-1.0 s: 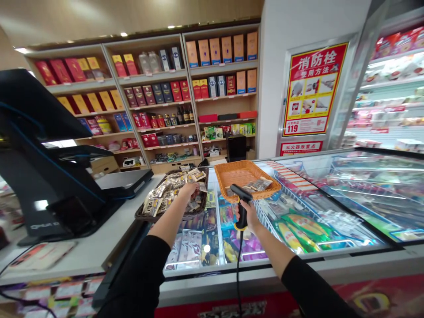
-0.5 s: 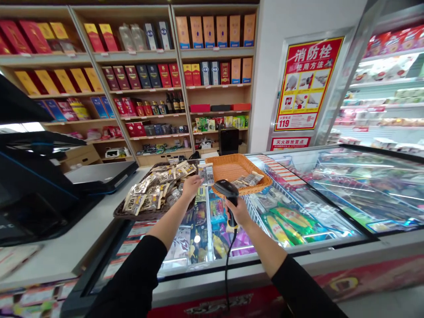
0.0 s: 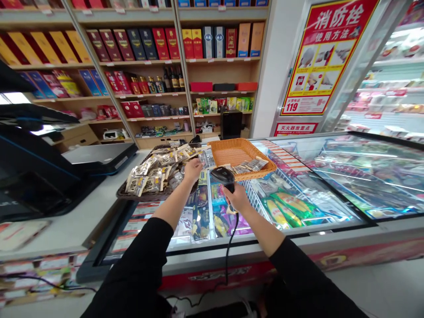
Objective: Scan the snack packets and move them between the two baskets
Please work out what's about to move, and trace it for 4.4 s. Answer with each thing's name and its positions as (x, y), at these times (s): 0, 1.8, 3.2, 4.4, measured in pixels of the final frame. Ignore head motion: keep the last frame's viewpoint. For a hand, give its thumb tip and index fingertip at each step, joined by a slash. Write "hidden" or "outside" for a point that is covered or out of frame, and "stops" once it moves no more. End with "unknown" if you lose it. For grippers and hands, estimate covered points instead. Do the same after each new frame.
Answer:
black and yellow barcode scanner: (226, 183) (269, 171) (231, 183) (255, 171)
clear snack packet: (207, 161) (240, 159) hidden hidden
left hand: (205, 163)/(205, 162) (240, 156)/(241, 155) (207, 158)/(205, 161) unknown
right hand: (222, 187)/(224, 192) (272, 170)/(263, 175) (227, 186)/(228, 190) (257, 169)/(250, 170)

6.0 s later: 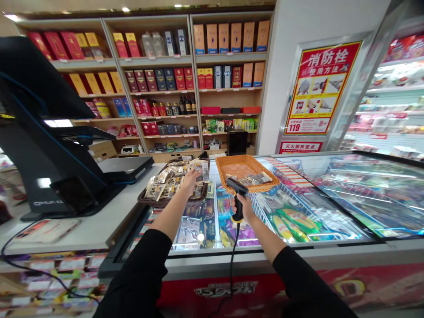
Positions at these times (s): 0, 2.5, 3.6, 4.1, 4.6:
black and yellow barcode scanner: (238, 193) (254, 187) (231, 196) (234, 194) (231, 193)
clear snack packet: (201, 170) (234, 178) hidden hidden hidden
left hand: (204, 170)/(202, 169) (230, 179)/(231, 176) (152, 189)/(153, 183) (198, 173)/(195, 170) (205, 179)/(196, 174)
right hand: (236, 194)/(235, 197) (253, 185)/(249, 186) (230, 196)/(229, 201) (233, 193)/(230, 197) (230, 192)/(226, 195)

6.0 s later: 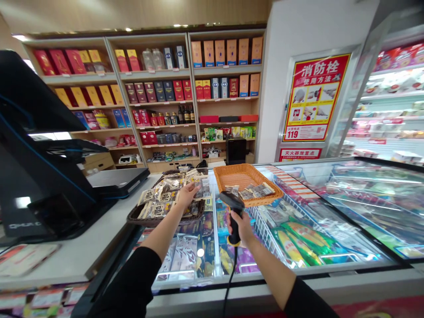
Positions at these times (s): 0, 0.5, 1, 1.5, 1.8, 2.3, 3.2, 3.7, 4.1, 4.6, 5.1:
black and yellow barcode scanner: (233, 209) (256, 200) (247, 206) (238, 215) (238, 215) (235, 216) (228, 215) (230, 213) (257, 204) (255, 205) (250, 207)
clear snack packet: (202, 186) (235, 189) (232, 192) hidden hidden hidden hidden hidden hidden hidden hidden
clear snack packet: hidden hidden hidden hidden hidden (191, 192) (208, 195) (206, 194) (234, 186) (235, 189) hidden
left hand: (202, 186)/(199, 183) (229, 193)/(228, 186) (189, 194)/(188, 193) (171, 218)/(166, 209) (171, 214)/(165, 209) (193, 185)/(190, 187) (209, 187)/(207, 186) (208, 188)/(206, 187) (231, 186)/(230, 181) (216, 184)/(217, 177) (153, 207)/(157, 194)
right hand: (231, 210)/(229, 212) (256, 199)/(251, 202) (246, 206)/(242, 209) (238, 215)/(236, 218) (238, 216)/(236, 218) (232, 216)/(231, 220) (224, 220)/(227, 225) (227, 217)/(230, 223) (256, 204)/(253, 207) (251, 205)/(250, 211) unknown

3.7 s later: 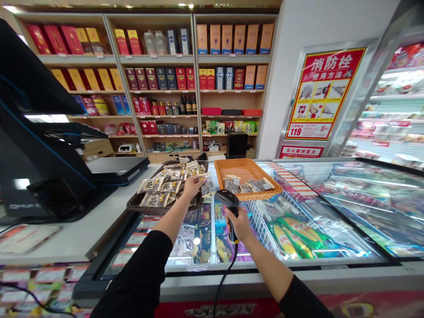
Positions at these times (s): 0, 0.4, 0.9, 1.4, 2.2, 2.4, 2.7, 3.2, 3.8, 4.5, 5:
black and yellow barcode scanner: (229, 205) (256, 197) (254, 198) (249, 200) (240, 203) (236, 201) (232, 200) (235, 201) (264, 197) (233, 205) (234, 206)
clear snack packet: (206, 185) (234, 179) (235, 182) hidden hidden hidden hidden hidden hidden hidden hidden
clear snack packet: hidden hidden hidden hidden (214, 176) (212, 177) (215, 179) (215, 179) (237, 181) hidden hidden
left hand: (208, 179)/(205, 178) (231, 179)/(230, 174) (216, 176)/(217, 169) (152, 195)/(156, 183) (213, 177)/(211, 181) (212, 178)/(209, 182) (214, 180)/(211, 183) (213, 179)/(214, 179) (229, 185)/(239, 186) (174, 193)/(175, 186) (192, 168)/(197, 175)
right hand: (226, 208)/(229, 214) (255, 197)/(252, 200) (250, 198)/(249, 203) unknown

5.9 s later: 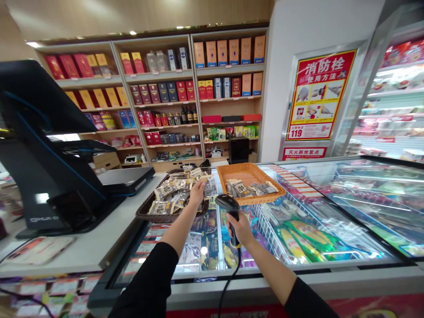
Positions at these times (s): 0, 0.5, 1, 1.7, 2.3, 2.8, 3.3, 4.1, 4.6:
black and yellow barcode scanner: (230, 211) (272, 200) (271, 198) (234, 209) (235, 209) (234, 208) (239, 205) (238, 207) (276, 205)
clear snack packet: (209, 185) (242, 181) (244, 188) hidden hidden hidden hidden hidden hidden
clear snack packet: hidden hidden hidden hidden (185, 190) (199, 184) (218, 184) (218, 185) (244, 178)
left hand: (206, 181)/(209, 182) (238, 184)/(247, 182) (233, 190)/(245, 184) (190, 201)/(180, 193) (188, 191)/(180, 194) (198, 177)/(194, 177) (218, 189)/(218, 184) (216, 192)/(219, 184) (235, 183)/(249, 180)
right hand: (226, 214)/(228, 221) (275, 198)/(265, 205) (273, 197)/(263, 205) (232, 208)/(232, 211) (232, 208)/(230, 210) (231, 207)/(229, 208) (235, 207)/(233, 211) (234, 209)/(232, 214) (275, 203)/(268, 208)

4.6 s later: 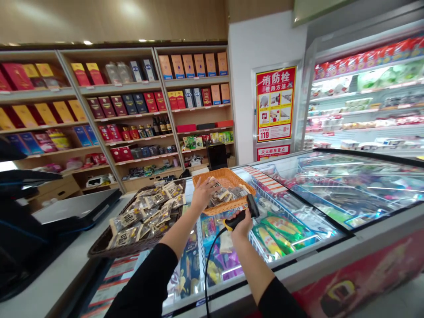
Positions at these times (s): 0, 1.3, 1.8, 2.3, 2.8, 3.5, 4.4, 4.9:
black and yellow barcode scanner: (247, 209) (211, 218) (213, 218) (212, 219) (211, 220) (208, 223) (237, 207) (209, 219)
clear snack packet: hidden (174, 204) (173, 199) (182, 206) (177, 201) (179, 199) (209, 190) hidden
left hand: (208, 194)/(221, 189) (173, 210)/(168, 205) (169, 198)/(170, 196) (180, 204)/(177, 201) (176, 205)/(174, 212) (175, 205)/(179, 197) (208, 202)/(213, 202) (172, 213)/(176, 204)
right hand: (246, 208)/(241, 214) (208, 217)/(209, 220) (209, 218)/(211, 222) (207, 221)/(209, 224) (207, 222)/(207, 223) (206, 225)/(205, 228) (235, 206)/(234, 212) (206, 220)/(206, 221)

